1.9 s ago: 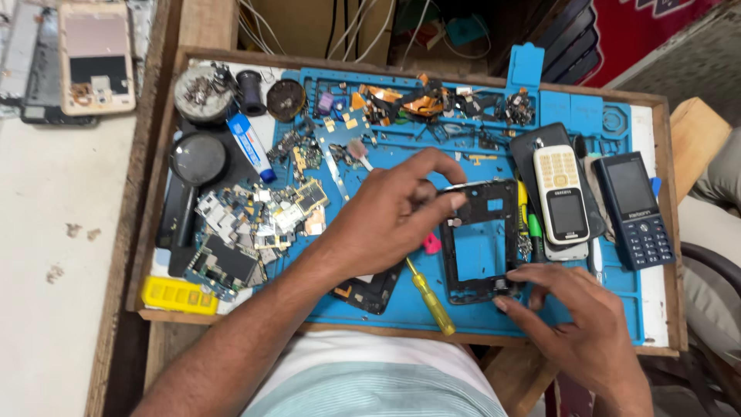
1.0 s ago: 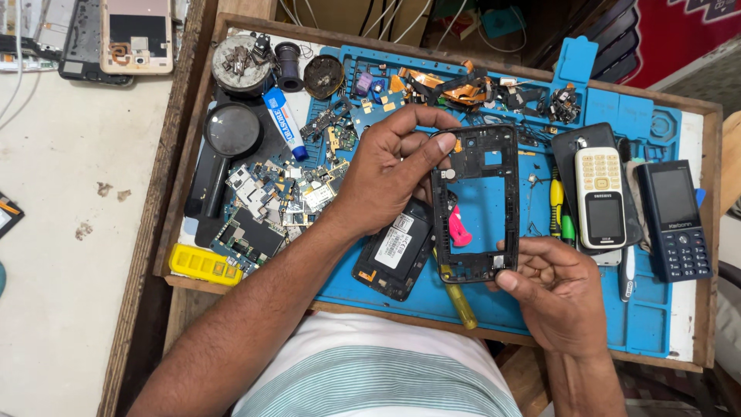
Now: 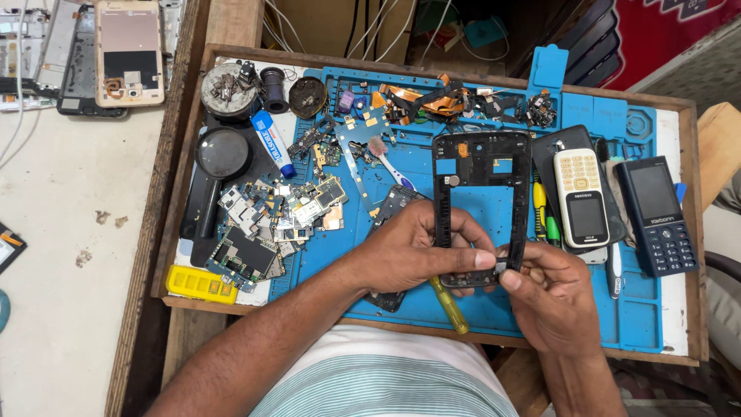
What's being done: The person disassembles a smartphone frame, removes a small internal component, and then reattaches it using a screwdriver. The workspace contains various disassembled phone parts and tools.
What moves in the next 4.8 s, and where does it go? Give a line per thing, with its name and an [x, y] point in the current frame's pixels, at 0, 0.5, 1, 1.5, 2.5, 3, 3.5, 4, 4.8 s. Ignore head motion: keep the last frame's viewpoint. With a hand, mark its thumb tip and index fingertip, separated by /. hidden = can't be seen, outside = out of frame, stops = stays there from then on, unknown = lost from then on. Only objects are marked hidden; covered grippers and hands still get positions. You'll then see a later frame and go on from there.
black phone mid-frame: [479, 208] [465, 195] [453, 179] [449, 178] [406, 130] [211, 74] [190, 89] [288, 117] [328, 136]
translucent yellow screwdriver: [447, 301] [447, 301] [447, 301] [447, 301] [447, 301] [447, 301] [447, 301] [462, 284] [498, 198]
small silver phone component: [500, 266] [497, 251] [488, 234] [485, 231] [459, 186] [300, 86] [274, 99] [360, 145] [384, 181]
left hand: [484, 260]/[492, 257] [482, 243]/[483, 245] [472, 228]/[475, 229] [467, 224]/[471, 225] [434, 179]/[446, 177] [268, 94]/[281, 85] [261, 113]/[258, 92] [342, 156]/[346, 139] [350, 158]/[376, 155]
right hand: [509, 275]/[500, 251] [522, 262]/[509, 242] [547, 247]/[527, 236] [533, 256]/[520, 243] [558, 251]/[552, 241] [647, 237]/[653, 231] [423, 266]/[436, 213] [451, 281]/[451, 249] [543, 225]/[549, 211]

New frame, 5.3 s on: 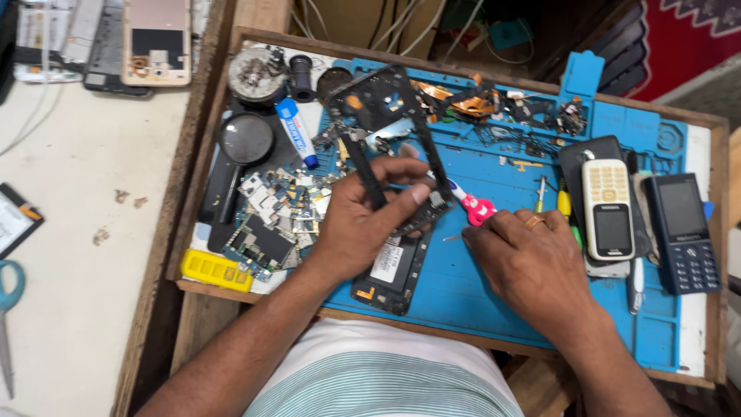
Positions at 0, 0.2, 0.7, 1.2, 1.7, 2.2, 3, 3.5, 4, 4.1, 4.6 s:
black phone mid-frame: [388, 151] [409, 163] [413, 164] [397, 154] [403, 157] [404, 157] [406, 152] [402, 153] [405, 156] [404, 151] [403, 150]
small thin metal blade: [452, 237] [452, 237] [452, 237] [452, 237] [452, 237] [452, 237] [459, 240] [464, 241] [465, 246] [465, 244] [480, 242]
small silver phone component: [437, 199] [451, 213] [448, 217] [438, 203] stops
left hand: [423, 194]/[426, 169] [439, 220]/[438, 178] [439, 234]/[441, 179] [431, 219]/[429, 167] stops
right hand: [471, 245]/[472, 234] [474, 245]/[480, 232] [464, 246]/[476, 231] [469, 248]/[469, 236] [460, 253]/[470, 247] [461, 257]/[472, 244] [459, 261]/[458, 246] [470, 259]/[474, 246] [472, 258]/[482, 248] [472, 259]/[483, 249] [489, 260]/[497, 250]

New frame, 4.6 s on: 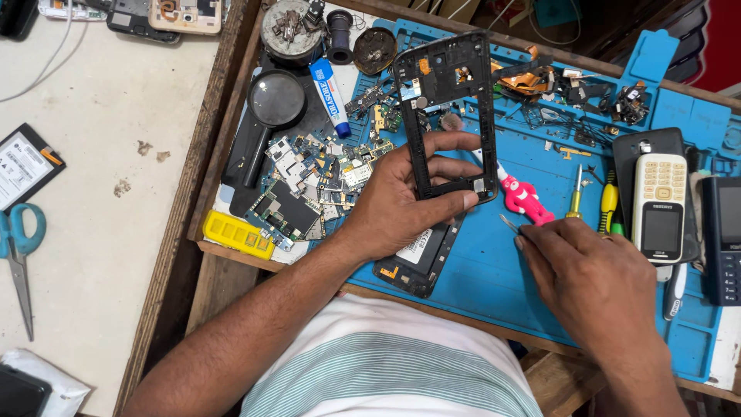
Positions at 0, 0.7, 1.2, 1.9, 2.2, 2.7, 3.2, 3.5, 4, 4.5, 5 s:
black phone mid-frame: [447, 119] [447, 122] [446, 121] [452, 135] [468, 138] [470, 150] [469, 150] [479, 162] [486, 171] [487, 167] [491, 173]
small thin metal blade: [511, 226] [511, 228] [487, 267] [518, 254] [526, 230] [508, 218] [497, 211] [495, 215] [498, 220] hidden hidden
small silver phone component: [479, 184] [481, 184] [478, 185] [479, 196] [492, 203] [493, 213] [490, 215] [488, 223] [491, 230] [489, 224] [493, 224]
left hand: [471, 201]/[476, 143] [472, 201]/[475, 143] [471, 202]/[474, 142] [471, 208]/[476, 152] [481, 219]/[491, 174] [481, 228]/[493, 189] [481, 228]/[488, 201] [481, 239]/[487, 213] [483, 248]/[479, 216] [483, 241]/[473, 210] [484, 241]/[460, 222]
right hand: [522, 246]/[532, 236] [524, 245]/[533, 235] [512, 287]/[504, 266] [527, 268]/[535, 253] [534, 238]/[542, 220] [519, 225]/[526, 210] [505, 222]/[511, 211] [508, 224]/[513, 208] [519, 233]/[516, 208] [527, 241]/[509, 213] [515, 223]/[504, 201]

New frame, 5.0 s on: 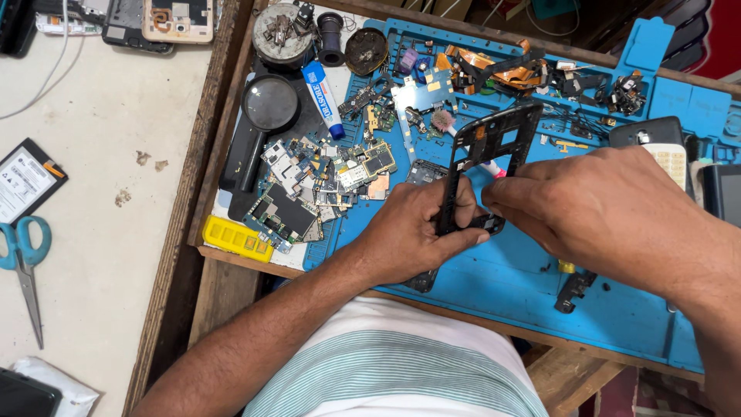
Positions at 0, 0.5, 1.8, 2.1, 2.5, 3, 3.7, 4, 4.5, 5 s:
black phone mid-frame: [486, 171] [476, 162] [477, 166] [472, 154] [445, 145] [445, 146] [444, 146] [443, 148] [453, 151] [456, 158]
small silver phone component: [490, 222] hidden [487, 221] [491, 214] [481, 200] [477, 202] [475, 201] [473, 199] [475, 210] [473, 219]
left hand: [482, 239]/[456, 221] [478, 235]/[455, 211] [483, 238]/[449, 217] [485, 231]/[441, 218] [471, 195]/[472, 175] [465, 190]/[471, 166] [463, 189]/[469, 165] [462, 188]/[468, 166] [464, 196]/[472, 170] [465, 203]/[471, 174]
right hand: [512, 221]/[501, 199] [523, 238]/[497, 218] [499, 218]/[487, 187] [489, 211]/[471, 173] [546, 219]/[565, 210] [497, 232]/[512, 239] [490, 233]/[502, 239] [487, 232]/[488, 240] [510, 227]/[525, 223] [489, 229]/[503, 230]

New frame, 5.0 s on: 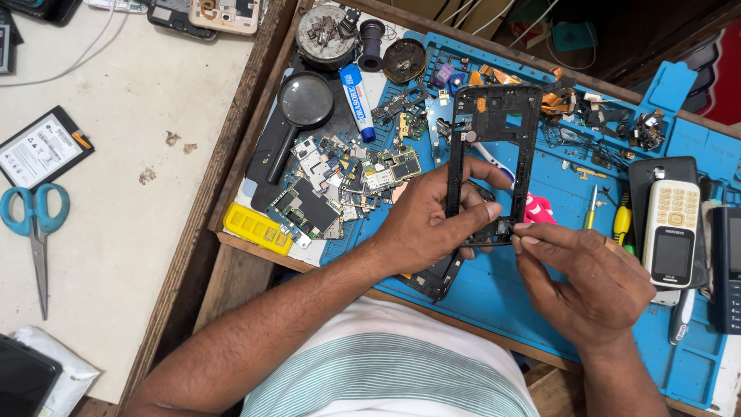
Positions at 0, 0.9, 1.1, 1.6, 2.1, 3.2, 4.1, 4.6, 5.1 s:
black phone mid-frame: [491, 166] [507, 171] [507, 173] [503, 174] [522, 185] [501, 168] [505, 171] [514, 181] [515, 182]
small thin metal blade: [511, 232] hidden hidden [509, 222] [505, 224] hidden hidden [521, 252] [521, 252]
small silver phone component: [501, 228] [505, 233] [505, 235] [502, 233] [504, 236] [500, 227] [497, 234] [502, 270] [629, 288]
left hand: [497, 212]/[504, 183] [497, 209]/[505, 178] [497, 210]/[505, 177] [494, 208]/[502, 181] [501, 212]/[509, 187] [491, 192]/[497, 168] [482, 191]/[491, 167] [478, 187]/[488, 168] [486, 194]/[481, 133]
right hand: [516, 239]/[533, 242] [519, 219]/[520, 187] [517, 219]/[517, 193] [522, 228]/[524, 215] [518, 234]/[520, 218] [521, 243]/[535, 222] [503, 248]/[515, 241] [513, 272]/[521, 281] [634, 292]/[641, 298]

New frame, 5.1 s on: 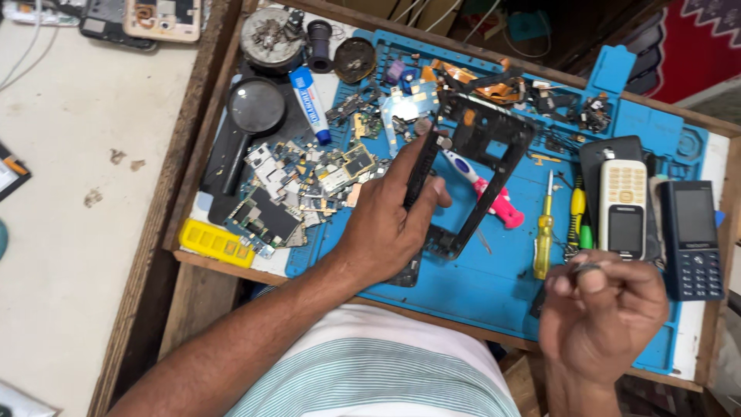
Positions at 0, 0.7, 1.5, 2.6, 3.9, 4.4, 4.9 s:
black phone mid-frame: [469, 176] [497, 230] [494, 238] stops
small silver phone component: [586, 269] [531, 249] [504, 268] [492, 242] [501, 238] [520, 243] [501, 245]
left hand: [443, 189]/[433, 129] [491, 280]/[492, 235] [494, 280]/[496, 263] [482, 227]/[483, 246] [486, 236]/[497, 230] [484, 230]/[494, 225] [496, 262]/[505, 236]
right hand: [590, 272]/[597, 277] [548, 252]/[554, 232] [520, 277]/[534, 264] [502, 250]/[514, 234] [506, 249]/[521, 243] [533, 251]/[542, 242] [523, 258]/[532, 246]

